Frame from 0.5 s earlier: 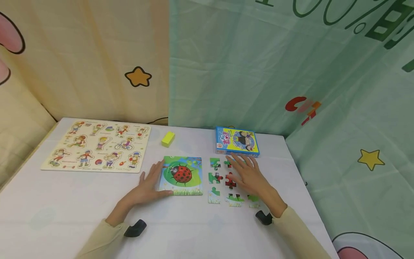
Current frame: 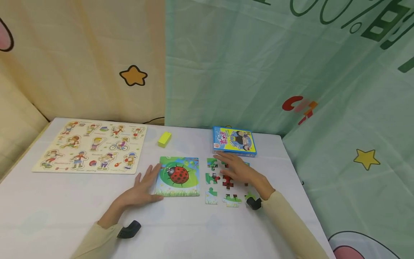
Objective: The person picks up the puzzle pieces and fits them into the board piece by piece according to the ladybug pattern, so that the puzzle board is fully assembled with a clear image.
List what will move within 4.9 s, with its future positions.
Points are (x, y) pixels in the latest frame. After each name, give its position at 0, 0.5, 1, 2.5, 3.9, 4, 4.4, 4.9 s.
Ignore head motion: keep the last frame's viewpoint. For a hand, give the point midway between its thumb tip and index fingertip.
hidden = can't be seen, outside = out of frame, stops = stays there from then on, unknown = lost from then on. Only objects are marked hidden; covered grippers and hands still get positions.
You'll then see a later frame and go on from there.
green and blue corner jigsaw piece: (212, 163) (212, 163) (213, 165) (205, 161) (169, 165) stops
right hand: (215, 165) (212, 164) (211, 165) (205, 163) (174, 169) (174, 170) (171, 170) (170, 170)

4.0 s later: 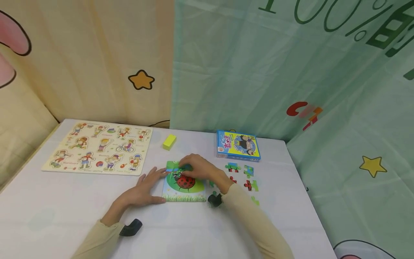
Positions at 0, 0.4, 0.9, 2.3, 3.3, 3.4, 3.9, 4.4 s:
right hand: (178, 172) (176, 172) (174, 172) (173, 172) (203, 165) (208, 166) (222, 168) (231, 169)

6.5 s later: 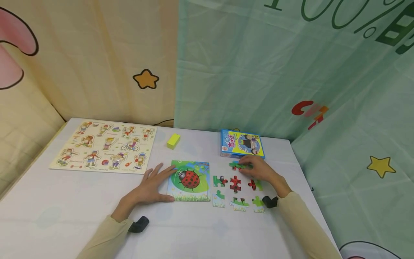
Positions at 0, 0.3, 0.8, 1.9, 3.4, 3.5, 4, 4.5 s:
green and blue edge jigsaw piece with red tip: (237, 165) (236, 164) (228, 164) (200, 166) (191, 167) stops
right hand: (238, 169) (237, 168) (229, 168) (201, 170) (189, 173) stops

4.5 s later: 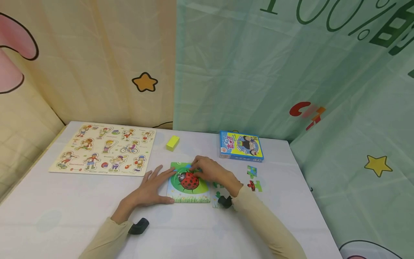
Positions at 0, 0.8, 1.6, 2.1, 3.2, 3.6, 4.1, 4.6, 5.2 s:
blue corner jigsaw piece with green leaves: (252, 171) (252, 171) (252, 171) (252, 171) (252, 171) (250, 170) (241, 168) (230, 168) (218, 168)
right hand: (189, 174) (206, 168) (243, 168) (251, 171) (251, 172) (250, 171) (241, 170) (230, 170) (217, 169)

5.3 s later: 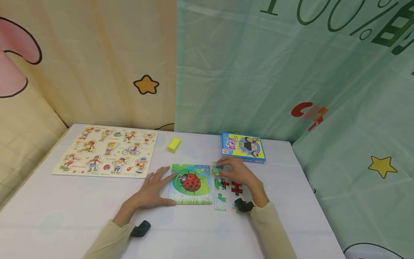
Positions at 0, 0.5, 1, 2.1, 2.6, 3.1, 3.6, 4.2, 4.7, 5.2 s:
blue corner jigsaw piece with green leaves: (217, 170) (205, 172) stops
right hand: (216, 172) (207, 173) (203, 176) (201, 176) (201, 176) (207, 176) (216, 183) (220, 186) stops

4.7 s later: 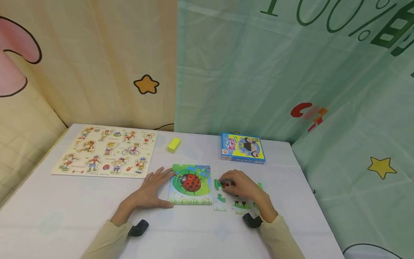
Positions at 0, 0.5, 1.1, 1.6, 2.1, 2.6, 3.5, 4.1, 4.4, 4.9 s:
green edge jigsaw piece with ladybug face: (221, 184) (221, 182) (207, 181) (190, 181) (180, 182) stops
right hand: (220, 187) (220, 185) (208, 185) (191, 186) (180, 186) (178, 187) (178, 187) (178, 187) (179, 187) (185, 185)

